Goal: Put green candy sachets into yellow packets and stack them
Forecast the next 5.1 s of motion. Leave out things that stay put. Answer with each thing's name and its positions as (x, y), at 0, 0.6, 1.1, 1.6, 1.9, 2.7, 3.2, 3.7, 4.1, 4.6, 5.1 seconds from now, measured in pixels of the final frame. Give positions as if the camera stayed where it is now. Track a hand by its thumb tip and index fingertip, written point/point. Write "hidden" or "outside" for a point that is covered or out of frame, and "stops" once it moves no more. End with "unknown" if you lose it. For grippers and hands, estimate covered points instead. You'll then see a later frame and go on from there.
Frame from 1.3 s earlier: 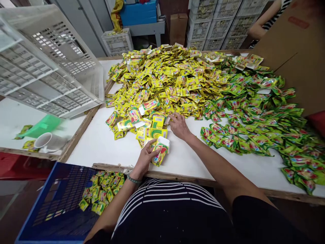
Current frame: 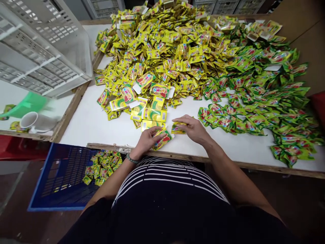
yellow candy packet with white flap: (162, 140) (164, 141) (162, 139) (160, 142) (160, 143) (158, 141) (154, 137) (154, 141) (156, 142) (151, 142) (86, 154)
small yellow sachet: (178, 128) (174, 132) (172, 129) (167, 131) hidden hidden hidden hidden hidden hidden hidden
green candy sachet: (188, 124) (188, 124) (188, 124) (175, 130) (170, 134) hidden hidden hidden hidden hidden hidden
left hand: (167, 136)/(163, 131) (169, 136)/(166, 132) (167, 135)/(163, 130) (166, 136)/(163, 132) (165, 138)/(164, 133) (162, 136)/(160, 129) (156, 131)/(153, 124) (156, 135)/(148, 128) (157, 137)/(153, 128) (152, 134)/(151, 127) (94, 145)/(91, 143)
right hand: (177, 126)/(172, 123) (186, 122)/(186, 117) (185, 125)/(191, 121) (171, 132)/(175, 129) (168, 137)/(166, 132) (162, 133)/(160, 123) (159, 132)/(159, 133) (156, 133)/(155, 133) (158, 133)/(159, 131) (156, 138)/(151, 132) (167, 112)/(163, 109)

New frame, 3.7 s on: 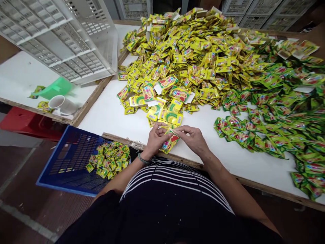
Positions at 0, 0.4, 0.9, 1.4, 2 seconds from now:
yellow candy packet with white flap: (170, 140) (171, 142) (167, 141) (104, 140) hidden
small yellow sachet: (191, 108) (191, 108) (191, 108) (191, 108) (197, 120)
left hand: (174, 135)/(165, 127) (176, 137)/(170, 128) (171, 133)/(168, 126) (113, 134)/(109, 132) (170, 132)/(175, 129)
right hand: (174, 133)/(172, 132) (176, 133)/(175, 131) (173, 137)/(168, 131) (186, 114)/(181, 111) (201, 119)/(199, 118)

